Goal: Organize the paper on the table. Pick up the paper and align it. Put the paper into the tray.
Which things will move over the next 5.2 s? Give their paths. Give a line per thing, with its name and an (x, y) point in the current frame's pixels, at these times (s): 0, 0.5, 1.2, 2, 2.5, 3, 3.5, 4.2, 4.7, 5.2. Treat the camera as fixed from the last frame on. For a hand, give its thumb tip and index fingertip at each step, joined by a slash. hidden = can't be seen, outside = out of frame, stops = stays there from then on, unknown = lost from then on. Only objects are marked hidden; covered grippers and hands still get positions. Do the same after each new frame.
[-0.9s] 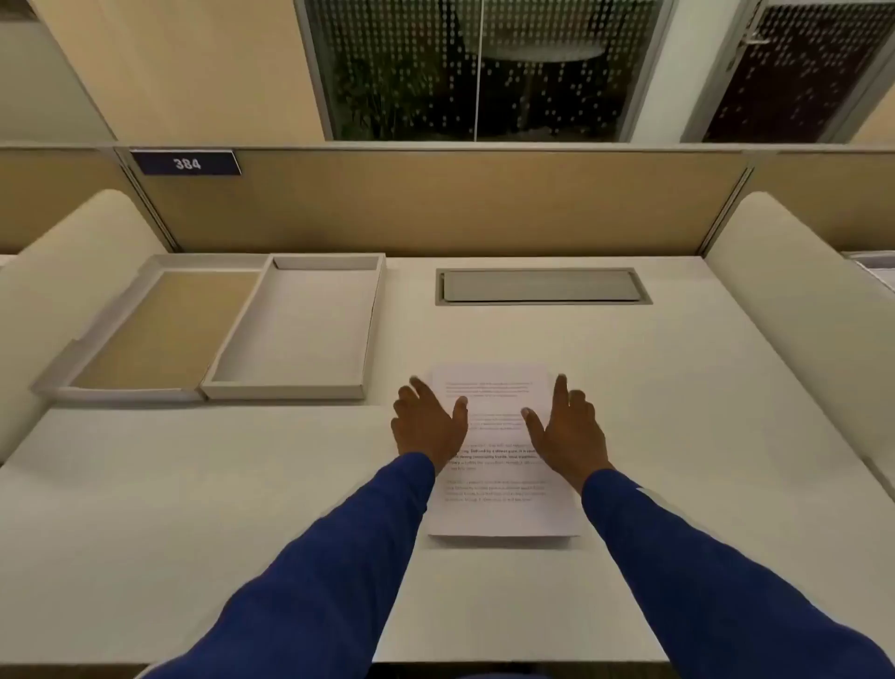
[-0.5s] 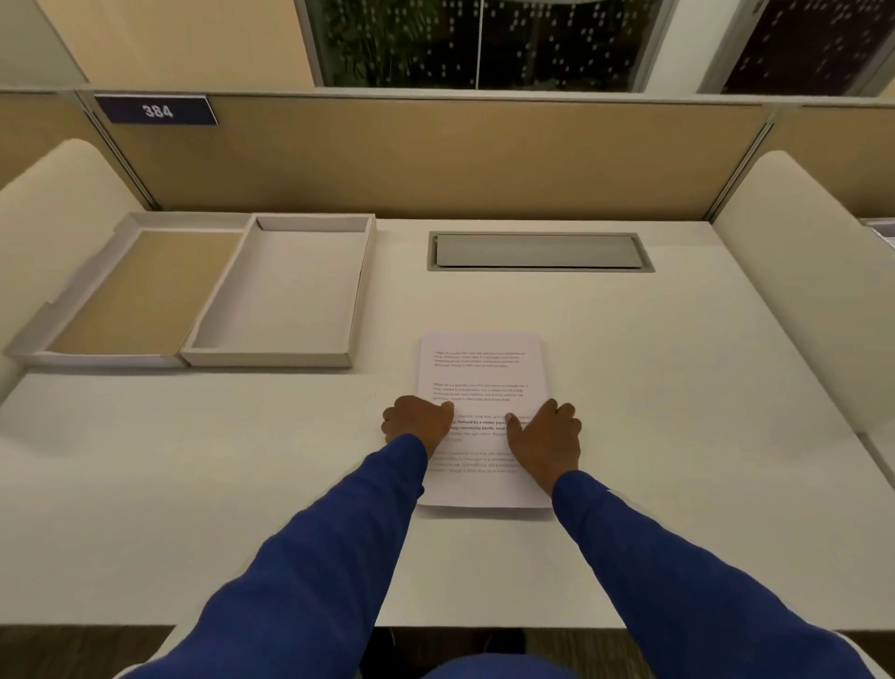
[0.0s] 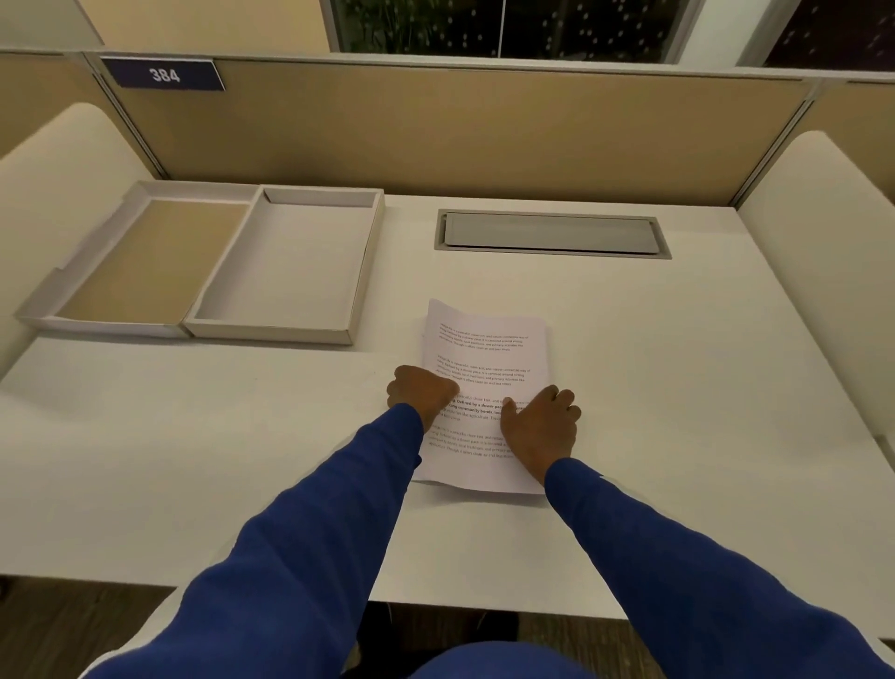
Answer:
stack of printed paper: (482, 399) (487, 397) (505, 336) (495, 325) (502, 313) (500, 314) (493, 319) (486, 320) (429, 303) (295, 242)
left hand: (456, 391)/(427, 385) (460, 383)/(442, 381) (463, 331)/(471, 299) (447, 322)/(430, 289) (408, 212)/(445, 243) (420, 208)/(439, 243) (446, 307)/(443, 281) (441, 357)/(432, 339) (381, 331)/(378, 325) (245, 276)/(255, 272)
right hand: (510, 397)/(546, 397) (511, 398)/(547, 397) (550, 328)/(532, 346) (540, 318)/(546, 294) (599, 218)/(561, 228) (587, 214)/(557, 230) (531, 311)/(543, 286) (521, 363)/(529, 337) (466, 324)/(471, 309) (324, 251)/(330, 244)

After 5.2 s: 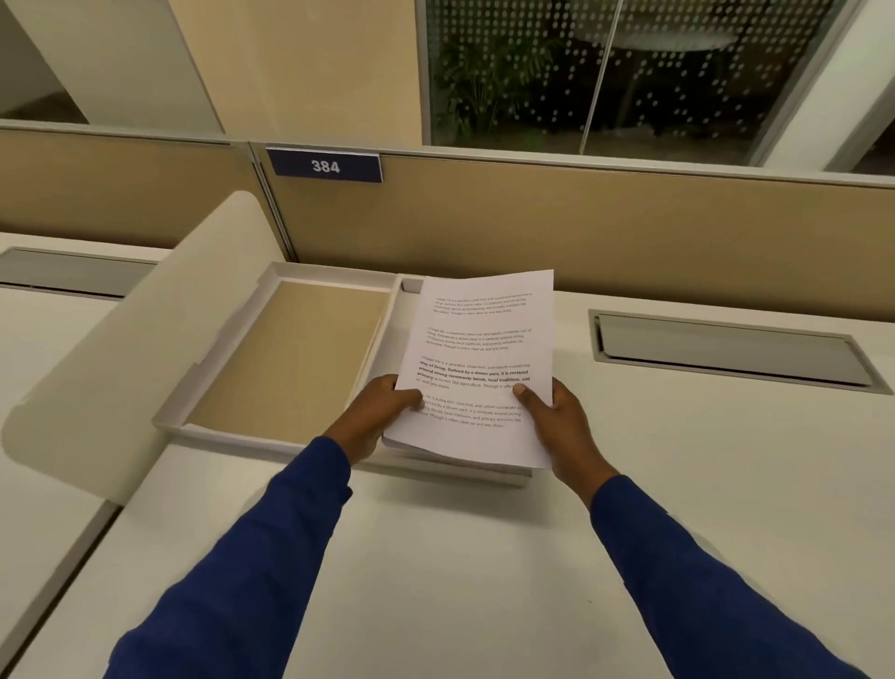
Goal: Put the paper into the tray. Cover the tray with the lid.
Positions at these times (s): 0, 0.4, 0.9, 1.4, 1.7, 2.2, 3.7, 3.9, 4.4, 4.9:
stack of printed paper: (477, 367) (442, 357) (447, 365) (446, 370) (446, 370) (446, 370) hidden hidden hidden hidden
green and white cardboard box lid: (288, 358) (288, 358) (288, 358) (288, 358) (288, 358) (273, 345) (448, 372) (447, 376) (451, 380) (453, 382)
left hand: (422, 405)/(425, 395) (394, 393)/(394, 384) (399, 392)/(396, 388) (347, 388)/(334, 386) (270, 421)/(250, 445) (265, 414)/(237, 406) (337, 431)/(348, 432) (339, 437)/(346, 436) (367, 447)/(351, 403) (404, 421)/(377, 388)
right hand: (517, 384)/(519, 372) (473, 367)/(479, 368) (476, 376)/(488, 385) (483, 400)/(517, 373) (503, 422)/(531, 400) (507, 441)/(530, 410) (526, 439)/(537, 428) (526, 452)/(537, 434) (503, 454)/(537, 416) (488, 417)/(525, 384)

